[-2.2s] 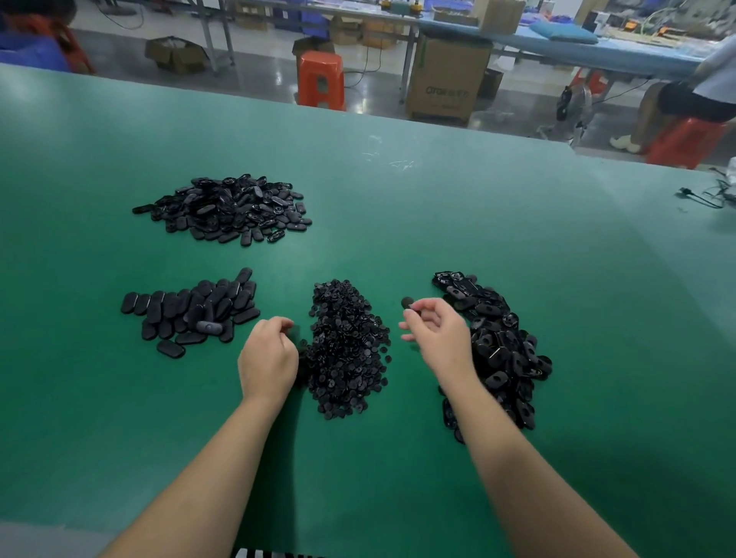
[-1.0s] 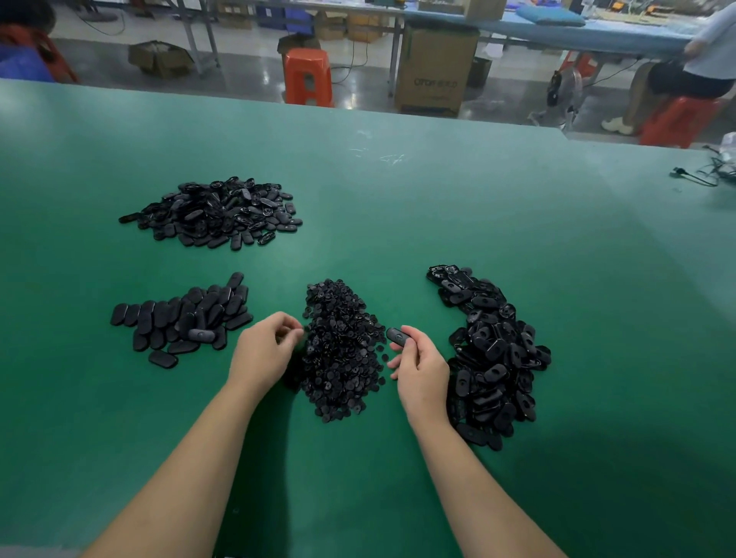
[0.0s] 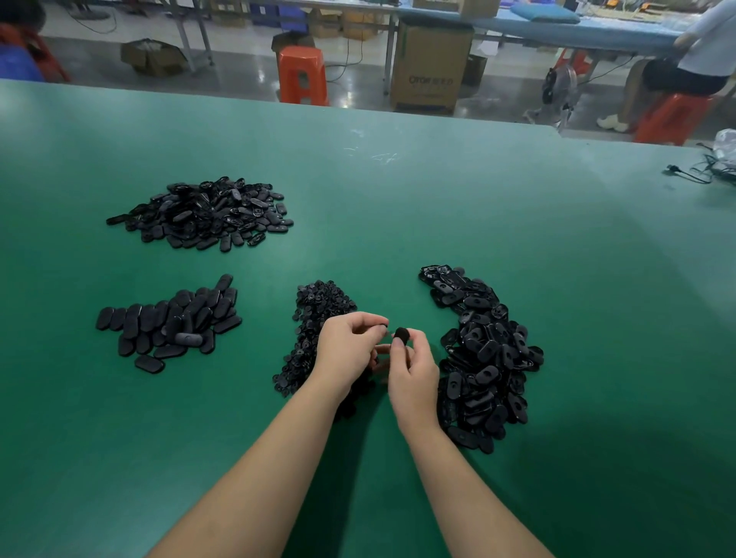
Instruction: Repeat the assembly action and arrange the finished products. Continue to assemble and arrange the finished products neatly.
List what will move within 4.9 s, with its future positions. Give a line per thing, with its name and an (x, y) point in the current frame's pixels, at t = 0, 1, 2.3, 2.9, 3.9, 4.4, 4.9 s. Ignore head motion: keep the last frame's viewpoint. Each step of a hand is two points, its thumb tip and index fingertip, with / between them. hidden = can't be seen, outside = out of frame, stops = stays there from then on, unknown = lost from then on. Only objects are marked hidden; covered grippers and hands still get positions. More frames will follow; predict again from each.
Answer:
black oval plastic shell: (401, 336) (396, 339) (398, 341) (400, 343) (165, 319) (186, 310) (186, 310)
left hand: (380, 329)/(387, 325) (382, 338)/(387, 339) (388, 343)/(388, 344) (387, 346)/(391, 345) (178, 317)/(162, 316) (268, 338)/(274, 333) (269, 340)/(277, 338)
right hand: (395, 341)/(390, 340) (401, 347)/(388, 337) (400, 344)/(391, 340) (400, 340)/(395, 341) (390, 338)/(383, 347) (387, 341)/(380, 351) (408, 349)/(400, 342)

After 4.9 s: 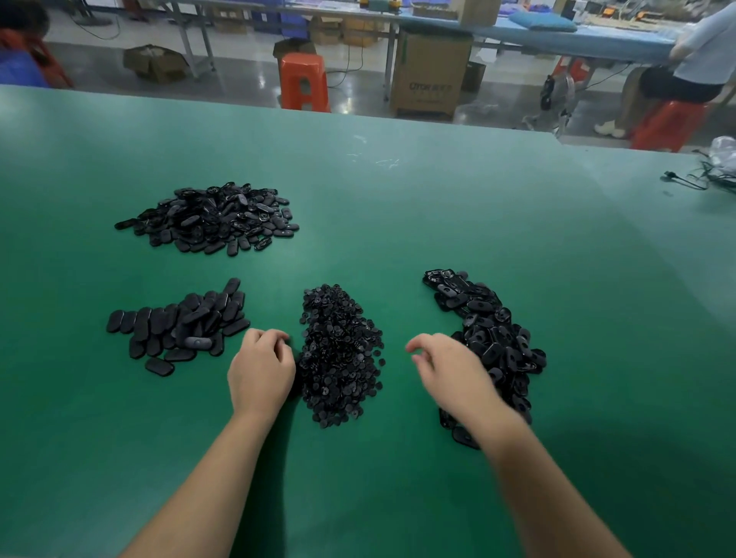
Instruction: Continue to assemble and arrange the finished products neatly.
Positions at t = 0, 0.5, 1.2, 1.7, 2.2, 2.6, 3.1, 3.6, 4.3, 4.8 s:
black oval plastic shell: hidden hidden hidden hidden hidden hidden (433, 344) (394, 351) stops
small black round button: hidden hidden hidden hidden (302, 333) (296, 338) (295, 341) (296, 342) (345, 331) (389, 344)
left hand: (277, 343)/(284, 340) (276, 342)/(285, 342) (282, 343)/(292, 333) (286, 346)/(300, 333) (286, 344)/(297, 332) (285, 343)/(292, 337) (286, 342)/(291, 340) (289, 341)/(293, 341) (340, 334)/(346, 332) (383, 345)/(384, 343)
right hand: (414, 351)/(405, 345) (446, 383)/(453, 360) (444, 365)/(447, 350) (418, 353)/(417, 349) (439, 365)/(414, 353) (431, 363)/(423, 352) (427, 352)/(425, 343) (397, 358)/(390, 349) (400, 364)/(394, 349) (403, 361)/(395, 352)

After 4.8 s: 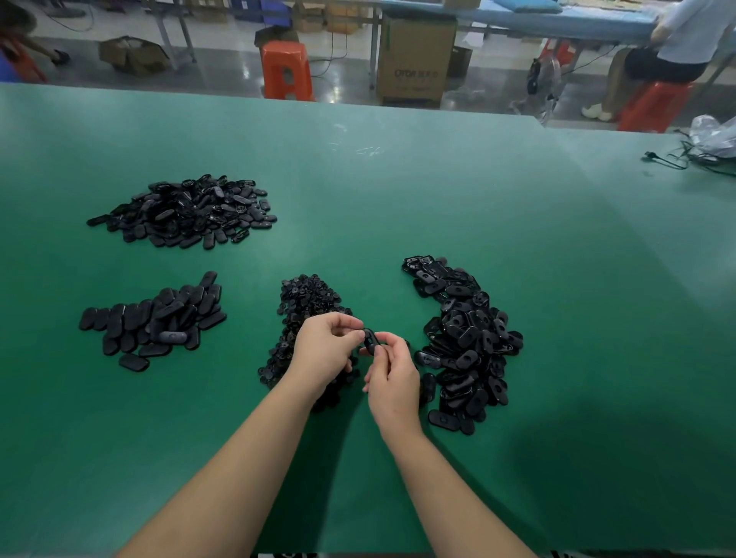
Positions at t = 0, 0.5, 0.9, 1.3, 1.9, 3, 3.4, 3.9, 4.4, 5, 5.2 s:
left hand: (359, 333)/(360, 330) (361, 339)/(368, 341) (370, 346)/(369, 336) (367, 343)/(370, 346) (368, 341)/(371, 343) (362, 346)/(369, 340) (360, 349)/(362, 344) (361, 346)/(364, 344) (359, 344)/(362, 344) (360, 344)/(374, 334) (356, 346)/(369, 335)

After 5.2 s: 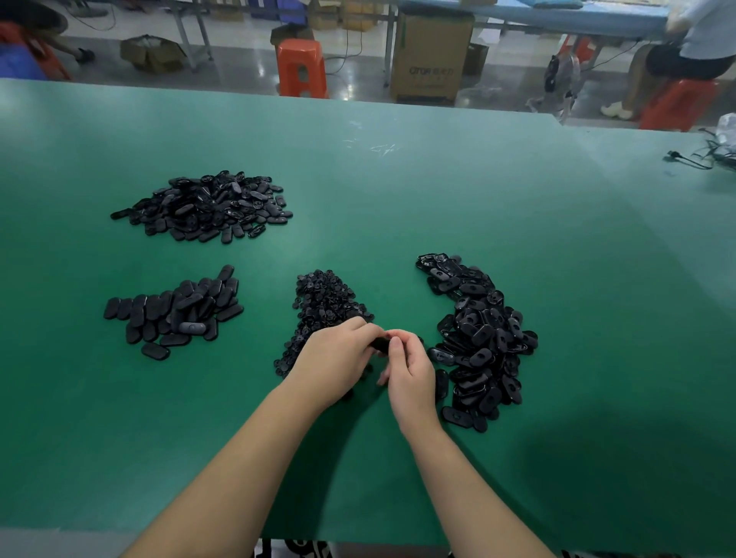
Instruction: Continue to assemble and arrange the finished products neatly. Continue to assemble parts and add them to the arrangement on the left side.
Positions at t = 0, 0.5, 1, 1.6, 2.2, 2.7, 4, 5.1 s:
black oval plastic shell: (382, 344) (174, 305) stops
black oval plastic shell: hidden hidden hidden hidden hidden (401, 326) (386, 339) (394, 338)
small black round button: hidden hidden hidden hidden hidden (287, 318) (280, 321) (332, 323)
left hand: (371, 341)/(384, 330) (175, 311)/(161, 313) (242, 308)/(247, 308) (283, 319)/(287, 301) (285, 316)/(288, 297) (276, 316)/(284, 315) (276, 323)/(278, 327) (323, 329)/(330, 323)
right hand: (394, 339)/(383, 339) (382, 343)/(371, 348) (380, 343)/(368, 351) (412, 332)/(405, 321) (419, 336)/(414, 328) (412, 325)/(402, 321) (389, 345)/(391, 329) (388, 346)/(398, 331)

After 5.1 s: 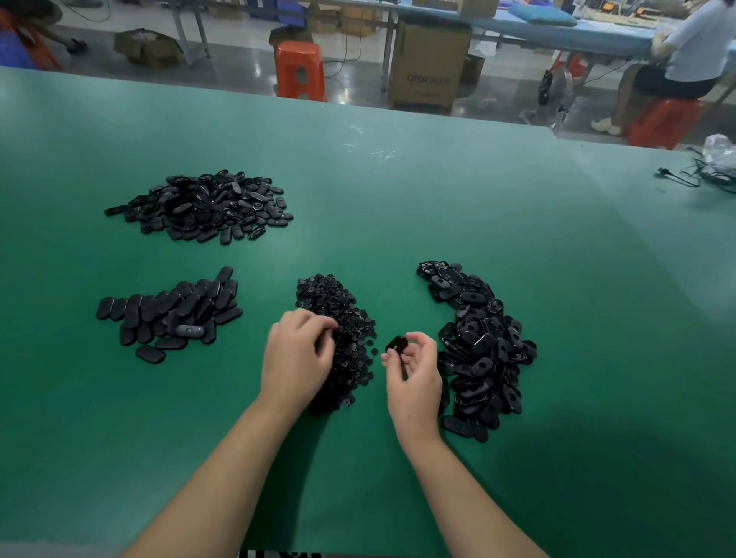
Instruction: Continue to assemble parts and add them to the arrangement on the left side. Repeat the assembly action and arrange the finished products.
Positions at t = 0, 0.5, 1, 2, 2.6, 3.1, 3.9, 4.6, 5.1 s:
black oval plastic shell: (397, 345) (393, 346) (395, 344) (395, 345) (399, 345) (391, 347) (159, 304) (179, 298) (179, 298)
small black round button: (335, 329) (385, 342) hidden hidden hidden hidden hidden hidden hidden
left hand: (326, 335)/(333, 328) (382, 346)/(383, 344) (385, 345)/(387, 343) (383, 349)/(382, 348) (388, 345)/(387, 348) (385, 347)/(390, 334) (172, 298)/(153, 295) (267, 321)/(267, 346) (265, 322)/(263, 350)
right hand: (390, 353)/(401, 338) (403, 350)/(397, 345) (401, 351)/(396, 347) (397, 348)/(392, 343) (398, 347)/(395, 345) (400, 346)/(394, 345) (392, 352)/(384, 346) (405, 336)/(396, 335) (412, 371)/(426, 353)

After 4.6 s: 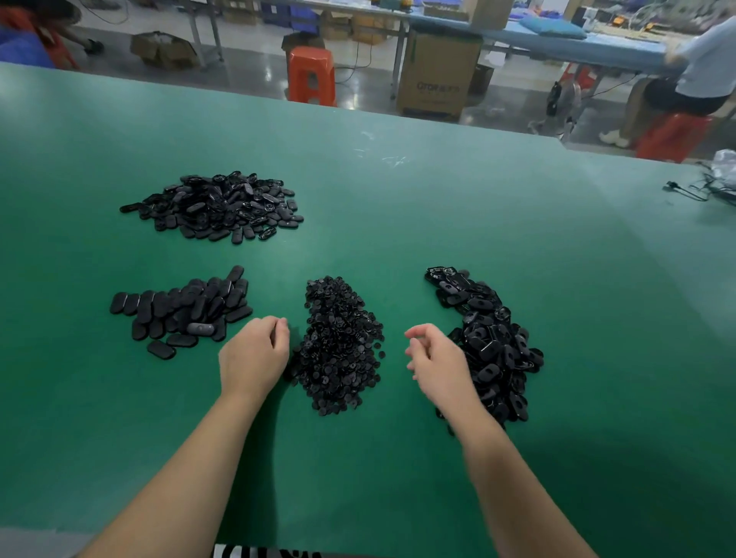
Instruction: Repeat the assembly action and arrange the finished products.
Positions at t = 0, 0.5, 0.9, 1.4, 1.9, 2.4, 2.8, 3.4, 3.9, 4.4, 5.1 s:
black oval plastic shell: hidden (424, 368) (404, 332) (398, 341) (400, 341) (397, 346) (392, 343) (394, 349) (400, 342) stops
small black round button: hidden hidden hidden (306, 301) (296, 315) (293, 318) (290, 314) (347, 310) (371, 317) (392, 336) (400, 339)
left hand: (277, 321)/(276, 345) (275, 322)/(272, 349) (279, 326)/(286, 326) (295, 312)/(301, 296) (286, 313)/(295, 314) (289, 321)/(290, 316) (288, 315)/(291, 317) (343, 310)/(349, 290) (367, 320)/(371, 320) (386, 338)/(389, 339) (397, 340)/(398, 341)
right hand: (413, 340)/(404, 339) (419, 375)/(433, 358) (402, 333)/(404, 336) (398, 346)/(403, 332) (404, 351)/(404, 326) (398, 349)/(396, 348) (387, 348)/(388, 340) (393, 348)/(398, 346) (409, 345)/(406, 341) stops

